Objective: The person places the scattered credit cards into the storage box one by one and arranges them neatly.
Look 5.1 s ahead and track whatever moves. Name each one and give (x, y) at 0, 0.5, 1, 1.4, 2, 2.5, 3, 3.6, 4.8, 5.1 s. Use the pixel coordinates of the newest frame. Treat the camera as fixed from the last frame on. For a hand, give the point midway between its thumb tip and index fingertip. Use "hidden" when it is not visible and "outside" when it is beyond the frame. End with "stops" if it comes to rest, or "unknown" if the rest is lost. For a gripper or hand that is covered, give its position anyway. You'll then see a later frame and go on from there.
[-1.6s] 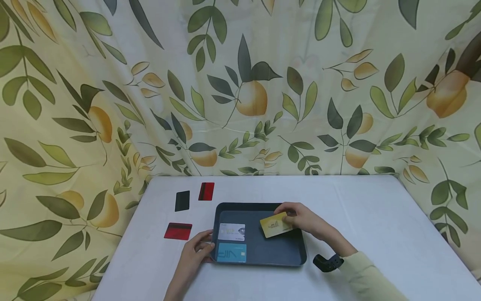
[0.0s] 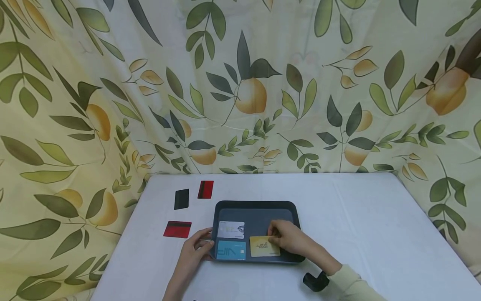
left hand: (222, 235) (222, 235) (222, 235) (222, 235) (222, 234) (222, 235) (204, 227) (183, 225) (181, 234) (181, 234)
right hand: (278, 238) (278, 241) (277, 241) (277, 241) (277, 240) (284, 229) (298, 228) (308, 234) (310, 241) (310, 241)

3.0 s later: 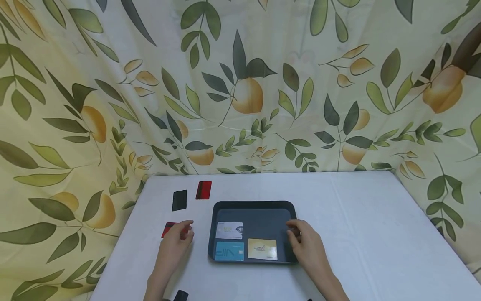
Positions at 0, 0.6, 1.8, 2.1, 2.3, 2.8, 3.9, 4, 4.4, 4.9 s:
red card with black stripe: (174, 229) (174, 229) (174, 231) (174, 231) (174, 231) (174, 229) (176, 227) (176, 226) (180, 220) (194, 215)
left hand: (202, 228) (181, 226) (179, 235) (179, 235) (179, 235) (177, 230) (177, 221) (177, 220) (181, 215) (193, 211)
right hand: (296, 228) (306, 234) (309, 240) stops

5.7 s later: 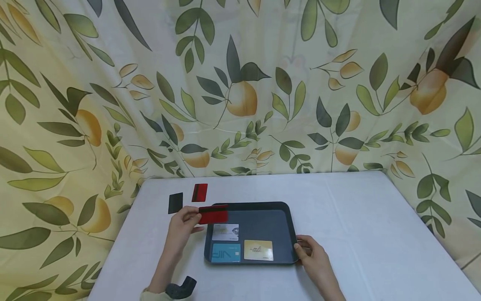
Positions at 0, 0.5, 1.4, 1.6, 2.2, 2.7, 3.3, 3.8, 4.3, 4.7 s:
red card with black stripe: (213, 215) (232, 218) (249, 225) (253, 227) (256, 229) stops
left hand: (210, 212) (228, 216) (249, 219) (252, 220) (256, 224) (255, 226) (255, 226) (254, 218) (243, 203) (233, 186)

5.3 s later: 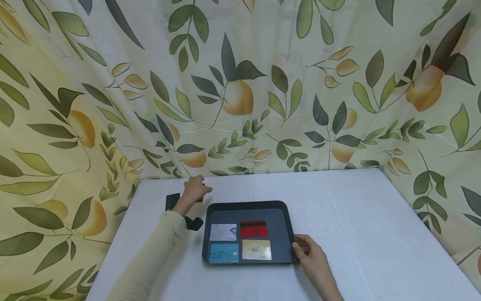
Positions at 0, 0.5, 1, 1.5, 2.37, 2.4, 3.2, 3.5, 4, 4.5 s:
left hand: (216, 185) (209, 191) (207, 191) (205, 188) (207, 187) (206, 187) (207, 187) (207, 188) (210, 188) (212, 189)

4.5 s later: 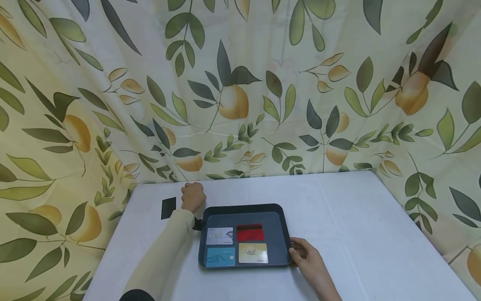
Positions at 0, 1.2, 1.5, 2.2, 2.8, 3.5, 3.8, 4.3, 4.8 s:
red VIP card with black stripe: hidden (193, 186) (193, 189) (202, 186) (216, 185) (239, 200) (248, 206) (261, 220) (269, 223)
left hand: (208, 193) (200, 188) (199, 187) (206, 182) (219, 182) (241, 196) (252, 203) (265, 215) (272, 219)

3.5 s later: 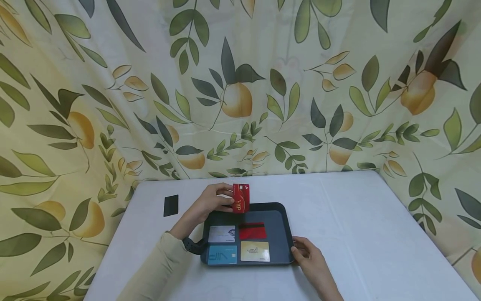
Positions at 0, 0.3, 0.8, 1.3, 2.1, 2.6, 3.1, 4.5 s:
red VIP card with black stripe: (241, 198) (251, 205) (264, 218) (271, 222) (276, 224) (277, 226) (277, 230) (277, 231)
left hand: (244, 194) (254, 201) (267, 214) (275, 217) (278, 220) (279, 222) (275, 224) (254, 211)

